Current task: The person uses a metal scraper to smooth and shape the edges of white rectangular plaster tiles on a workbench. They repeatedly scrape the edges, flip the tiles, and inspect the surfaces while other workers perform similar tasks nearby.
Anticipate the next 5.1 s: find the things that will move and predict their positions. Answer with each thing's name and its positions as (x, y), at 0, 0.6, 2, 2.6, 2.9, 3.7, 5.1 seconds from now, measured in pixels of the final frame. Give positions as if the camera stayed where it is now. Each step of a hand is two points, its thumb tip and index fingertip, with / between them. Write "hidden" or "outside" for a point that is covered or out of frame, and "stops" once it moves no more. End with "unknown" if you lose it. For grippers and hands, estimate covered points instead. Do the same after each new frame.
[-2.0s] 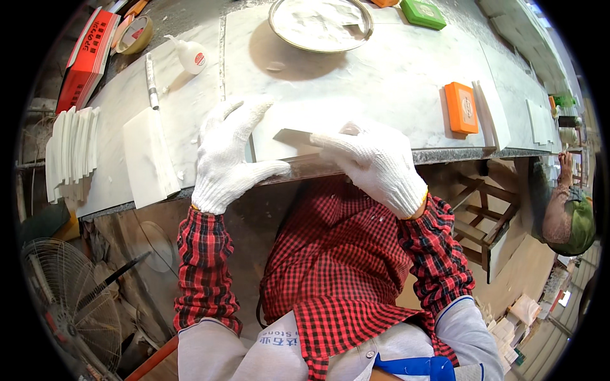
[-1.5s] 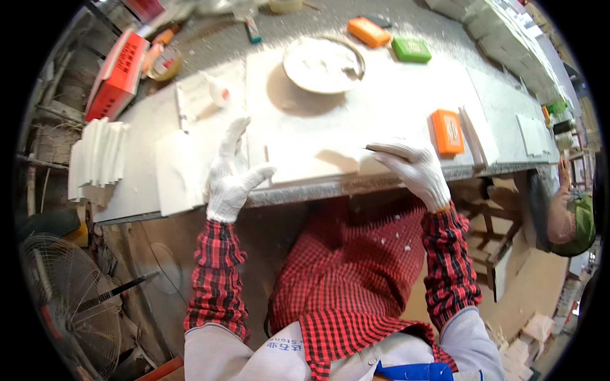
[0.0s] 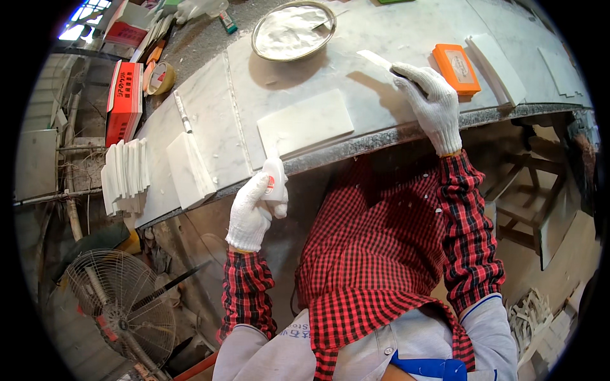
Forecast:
small white glue bottle with red label: (274, 179) (274, 178) (273, 178) (294, 174) (320, 160) (318, 155) (197, 95)
left hand: (258, 173)/(279, 173) (257, 171)/(278, 171) (258, 173)/(276, 170) (278, 169)/(297, 164) (302, 153)/(319, 155) (299, 149)/(315, 155) (208, 94)/(191, 93)

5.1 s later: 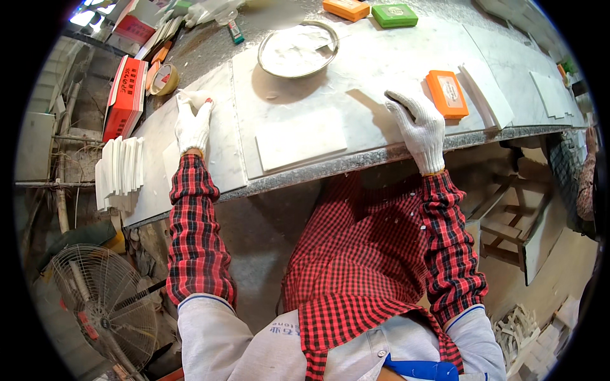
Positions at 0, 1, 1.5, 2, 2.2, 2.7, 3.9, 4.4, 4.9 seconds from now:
flat metal scraper blade: (375, 90) (372, 87) (330, 68) (320, 68) (318, 67) (271, 30) (324, 60) (317, 31) (370, 109)
white rectangular tile: (301, 139) (301, 139) (301, 139) (301, 142) (299, 142) (268, 52) (219, 83) (237, 39) (277, 117)
left hand: (209, 101)/(192, 98) (275, 174)/(240, 126) (280, 175)/(257, 123) (281, 175)/(262, 117) (280, 175)/(261, 122) (264, 82)/(233, 37) (216, 122)/(186, 70) (239, 78)/(226, 18) (267, 156)/(239, 117)
right hand: (391, 103)/(392, 91) (389, 107)/(389, 95) (350, 82)/(352, 70) (332, 75)/(331, 63) (335, 78)/(336, 64) (301, 40)/(295, 22) (332, 64)/(329, 59) (337, 46)/(332, 33) (380, 123)/(383, 112)

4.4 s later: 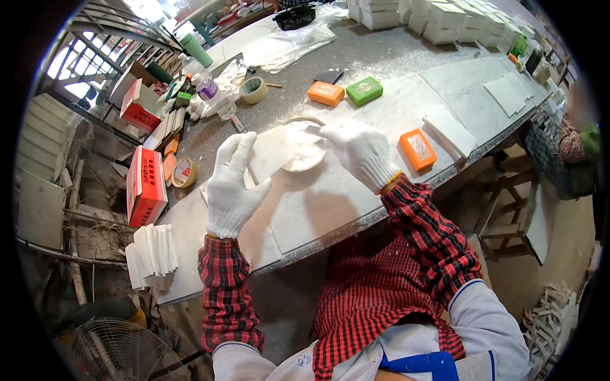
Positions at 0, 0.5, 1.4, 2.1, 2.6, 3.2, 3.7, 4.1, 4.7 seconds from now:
flat metal scraper blade: (314, 130) (362, 179) (382, 182) (340, 191) (337, 193) (337, 201) (381, 186) (384, 199) (350, 197)
white rectangular tile: (268, 154) (300, 202) (326, 209) (336, 209) (337, 209) (335, 210) (324, 212) stops
left hand: (267, 177)/(252, 133) (295, 232)/(266, 204) (314, 231)/(300, 193) (335, 228)/(325, 184) (337, 225)/(324, 186) (337, 226)/(328, 190) (336, 227)/(318, 187) (385, 252)/(387, 234) (352, 266)/(353, 253)
right hand: (330, 140)/(325, 130) (371, 188)/(372, 179) (392, 198)/(391, 182) (356, 193)/(347, 186) (355, 193)/(344, 190) (357, 208)/(349, 203) (393, 204)/(390, 190) (395, 221)/(393, 204) (365, 207)/(360, 194)

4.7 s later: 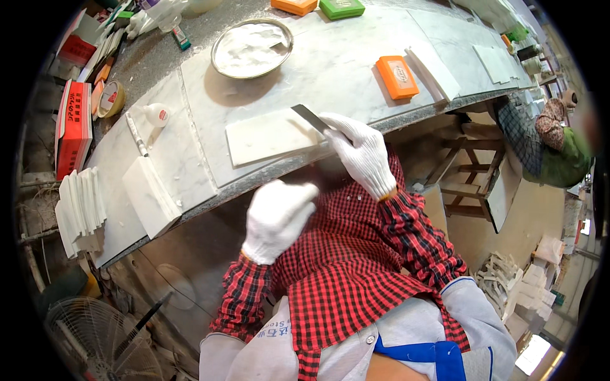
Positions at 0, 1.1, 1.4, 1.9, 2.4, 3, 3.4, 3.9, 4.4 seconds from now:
flat metal scraper blade: (311, 118) (289, 119) (290, 131) (271, 133) (257, 130) (271, 128) (333, 128) (291, 126) (254, 130)
left hand: (309, 206)/(312, 189) (253, 160)/(229, 119) (252, 159)/(229, 118) (249, 161)/(227, 118) (251, 156)/(224, 112) (252, 159)/(226, 116) (255, 166)/(250, 126) (226, 165)/(220, 148) (241, 172)/(241, 157)
right hand: (330, 132)/(325, 115) (312, 131)/(303, 116) (316, 138)/(304, 123) (287, 152)/(282, 132) (273, 149)/(269, 131) (284, 145)/(278, 123) (338, 150)/(342, 130) (304, 144)/(298, 123) (268, 146)/(264, 132)

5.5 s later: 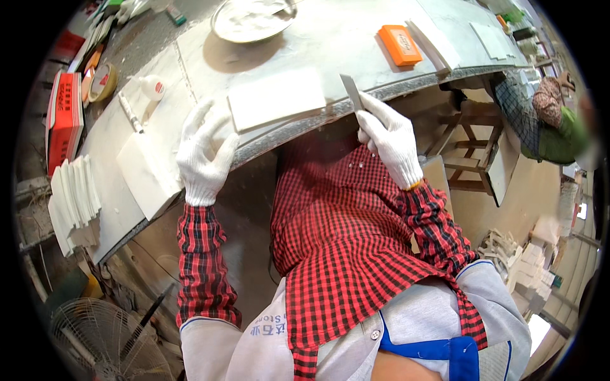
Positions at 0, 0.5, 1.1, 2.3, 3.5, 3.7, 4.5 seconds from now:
flat metal scraper blade: (352, 93) (377, 125) (394, 134) (374, 120) (266, 151) (286, 137) (318, 135)
left hand: (233, 136)/(226, 114) (243, 134)/(220, 104) (386, 141)/(386, 99) (303, 111)/(269, 76) (244, 134)/(252, 126) (274, 133)/(280, 144) (316, 145)/(323, 148)
right hand: (361, 114)/(357, 98) (383, 146)/(380, 127) (398, 154)/(397, 137) (382, 145)/(380, 122) (281, 177)/(268, 132) (303, 171)/(294, 123) (341, 170)/(336, 134)

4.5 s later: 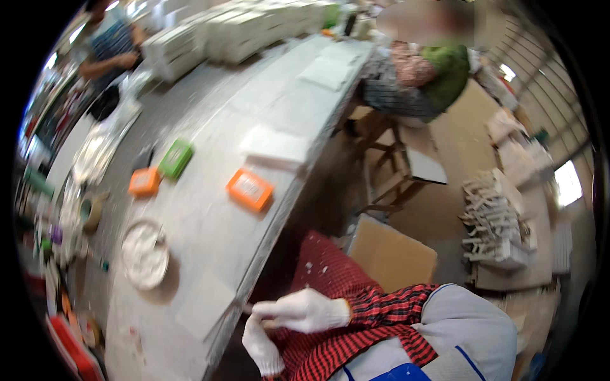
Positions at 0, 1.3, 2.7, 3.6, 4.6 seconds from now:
flat metal scraper blade: (250, 309) (227, 316) (290, 275) (279, 294) (252, 316)
powder-coated thin metal blade: (159, 238) hidden hidden (281, 283) (158, 241)
left hand: (255, 314)/(263, 307) (243, 320)/(246, 307) (300, 288)/(309, 296) (284, 299)/(298, 305) (268, 322)/(277, 309)
right hand: (281, 321)/(257, 307) (161, 230)/(164, 226) (307, 272)/(300, 267) (303, 277)/(296, 272) (167, 227)/(165, 226)

